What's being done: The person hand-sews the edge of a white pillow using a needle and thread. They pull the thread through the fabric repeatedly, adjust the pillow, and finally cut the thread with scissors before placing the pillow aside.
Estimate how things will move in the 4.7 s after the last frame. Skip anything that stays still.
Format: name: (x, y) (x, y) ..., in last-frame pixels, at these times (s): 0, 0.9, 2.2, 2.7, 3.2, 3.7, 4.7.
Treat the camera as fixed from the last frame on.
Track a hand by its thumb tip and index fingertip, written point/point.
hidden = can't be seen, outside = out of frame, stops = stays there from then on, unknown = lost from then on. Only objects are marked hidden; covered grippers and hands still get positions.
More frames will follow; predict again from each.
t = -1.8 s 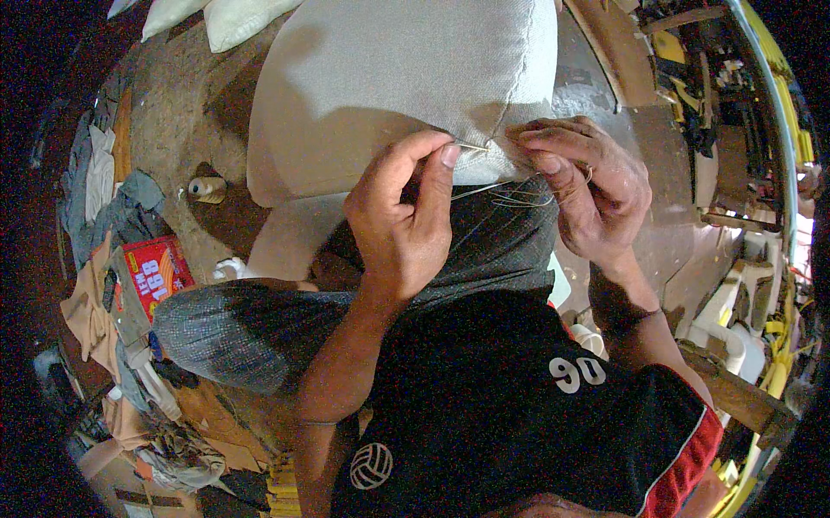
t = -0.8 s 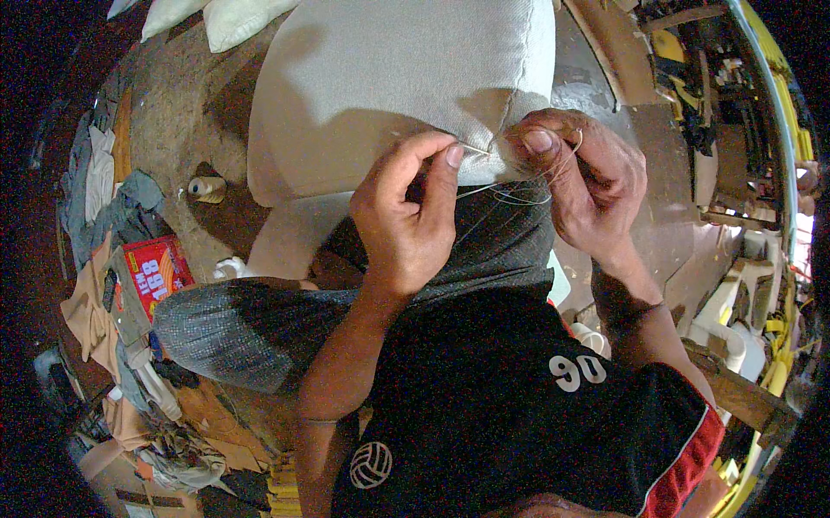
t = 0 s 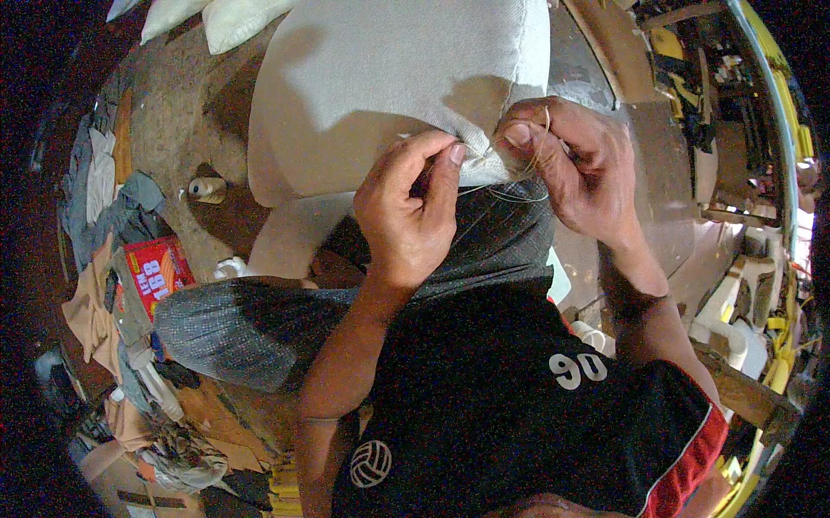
large white pillow: (405, 91) (406, 91) (386, 113) (377, 122) (363, 118) (362, 96) (371, 67)
sewing needle with thread: (475, 150) (470, 156) (349, 272) (342, 315) (421, 263) (457, 247) (421, 313)
left hand: (454, 152)/(447, 141) (431, 172)/(447, 156) (265, 376)/(261, 372) (235, 439)/(231, 442) (415, 301)/(409, 252) (439, 284)/(454, 265) (342, 379)/(340, 364)
right hand: (521, 131)/(512, 126) (518, 97)/(509, 117) (539, 72)/(482, 83) (590, 102)/(538, 90) (481, 107)/(458, 92) (494, 27)/(466, 26) (547, 256)/(523, 225)

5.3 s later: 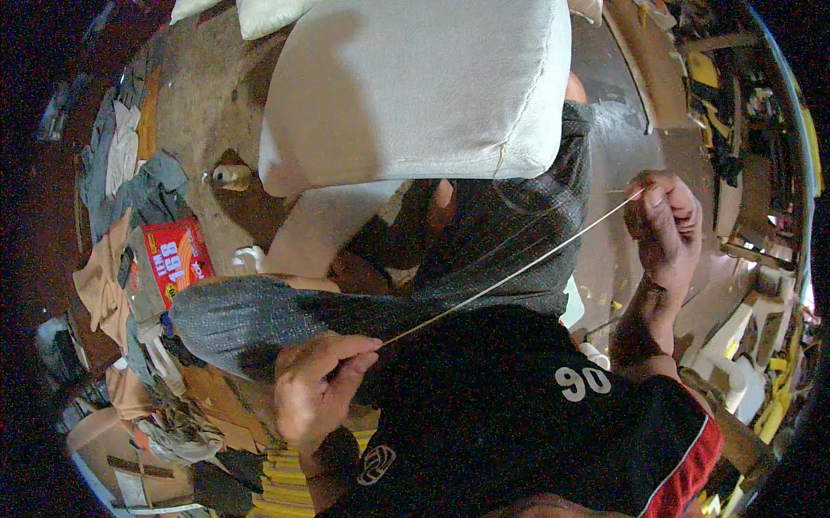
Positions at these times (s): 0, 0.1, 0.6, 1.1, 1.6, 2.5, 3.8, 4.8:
sewing needle with thread: (506, 277) (506, 274) (517, 251) (568, 170) (544, 162) (533, 160) (530, 155) (536, 150)
left hand: (368, 353)/(370, 340) (361, 352)/(367, 335) (479, 256)/(480, 247) (460, 171)/(468, 149) (470, 175)/(483, 159) (464, 179)/(480, 160) (482, 164)/(484, 147) (486, 196)/(495, 158)
right hand: (645, 195)/(628, 195) (646, 188)/(631, 187) (539, 287)/(537, 248) (608, 179)/(590, 166) (595, 174)/(581, 157) (575, 180)/(565, 164) (579, 172)/(569, 154) (583, 173)/(573, 151)

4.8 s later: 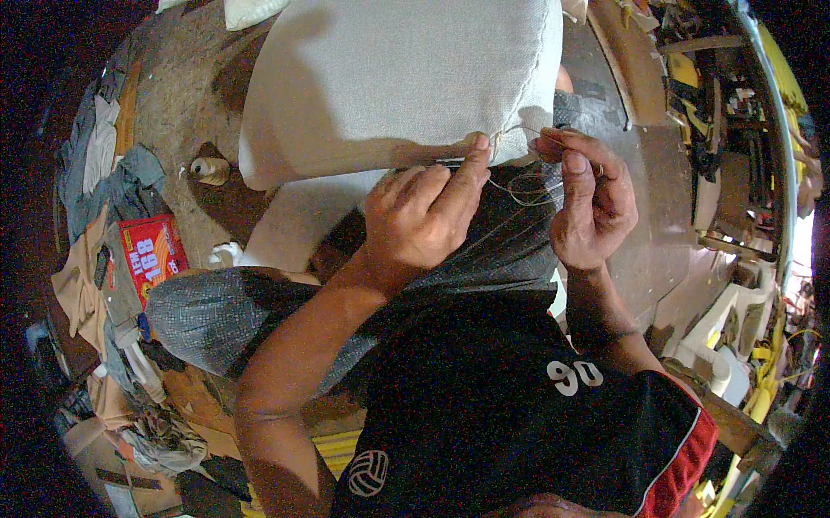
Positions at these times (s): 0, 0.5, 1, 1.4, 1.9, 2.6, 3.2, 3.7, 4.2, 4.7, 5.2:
left hand: (477, 182)/(487, 143) (475, 195)/(481, 148) (476, 150)/(475, 127) (477, 144)/(477, 131) (470, 161)/(483, 139) (463, 153)/(465, 135) (471, 149)/(474, 133) (468, 149)/(467, 128) (472, 140)/(468, 127) (463, 148)/(463, 138) (445, 161)/(457, 139)
right hand: (575, 157)/(565, 136) (573, 159)/(564, 144) (571, 164)/(561, 144) (569, 160)/(559, 141) (572, 158)/(561, 139) (571, 162)/(560, 143) (566, 168)/(554, 150) (566, 164)/(556, 144) (580, 151)/(562, 130) (576, 152)/(559, 133) (563, 172)/(553, 149)

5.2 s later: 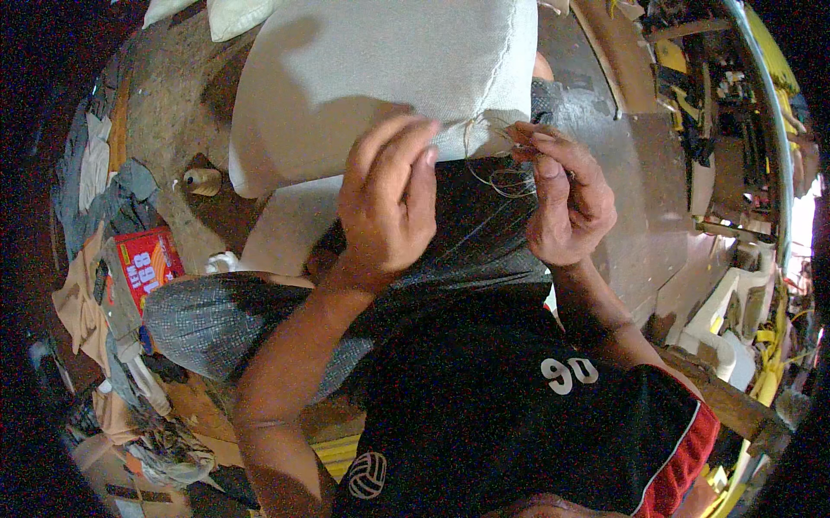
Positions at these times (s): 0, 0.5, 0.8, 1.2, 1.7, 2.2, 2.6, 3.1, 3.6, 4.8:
left hand: (428, 156)/(437, 133) (438, 162)/(455, 134) (456, 171)/(464, 133) (471, 185)/(468, 129) (476, 202)/(482, 139) (448, 154)/(454, 125) (448, 140)/(446, 120) stops
right hand: (547, 159)/(535, 137) (549, 157)/(537, 138) (549, 155)/(538, 135) (547, 158)/(537, 138) (550, 159)/(537, 139) (545, 162)/(533, 142) (539, 161)/(525, 143) (529, 158)/(520, 142) (518, 163)/(512, 149) (513, 167)/(509, 149)

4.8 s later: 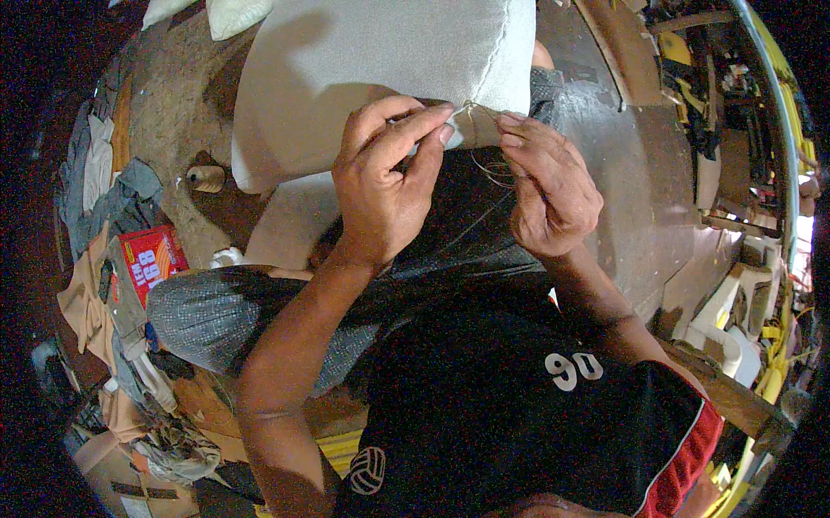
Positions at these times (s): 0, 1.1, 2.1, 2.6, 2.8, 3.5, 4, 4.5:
sewing needle with thread: (482, 114) (480, 116) (478, 119) (473, 115) (475, 114) (474, 116) (519, 158) (448, 111)
left hand: (441, 131)/(445, 108) (440, 130)/(446, 107) (442, 129)/(447, 110) (443, 131)/(448, 108) (442, 130)/(447, 108) (441, 136)/(446, 112) (461, 133)/(452, 110) (419, 120)/(414, 110)
right hand: (512, 156)/(507, 137) (518, 155)/(507, 138) (523, 146)/(509, 130) (529, 126)/(512, 113) (532, 123)/(514, 108) (521, 114)/(502, 108) (595, 113)/(578, 92) (553, 148)/(535, 131)

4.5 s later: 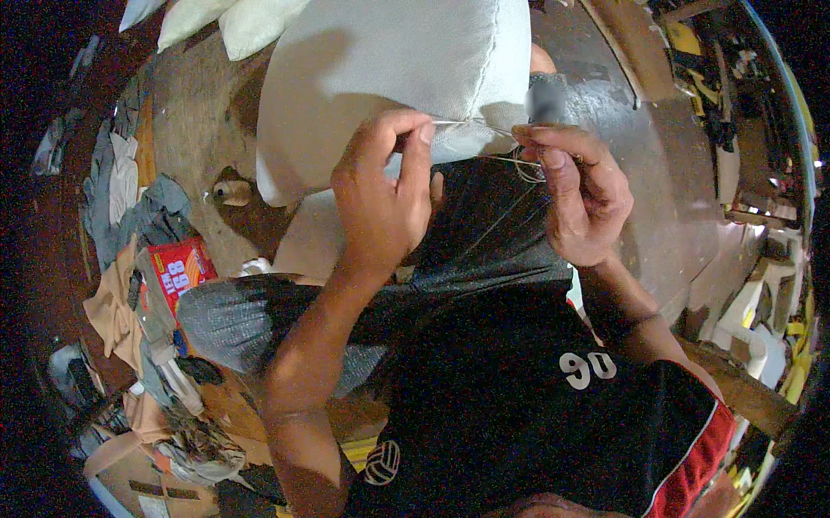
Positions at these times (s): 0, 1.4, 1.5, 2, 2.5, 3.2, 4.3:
large white pillow: (392, 83) (390, 92) stops
left hand: (426, 133)/(421, 124) (432, 152)/(432, 140) (432, 149)/(433, 137) (426, 137)/(430, 133) (421, 138)/(424, 130) (423, 141)/(428, 133) (434, 142)/(435, 129)
right hand: (553, 151)/(536, 136) (517, 158)/(508, 144) (518, 155)/(508, 143) (527, 120)/(505, 117) (537, 136)/(516, 123) (519, 139)/(501, 128) (498, 98)/(491, 102)

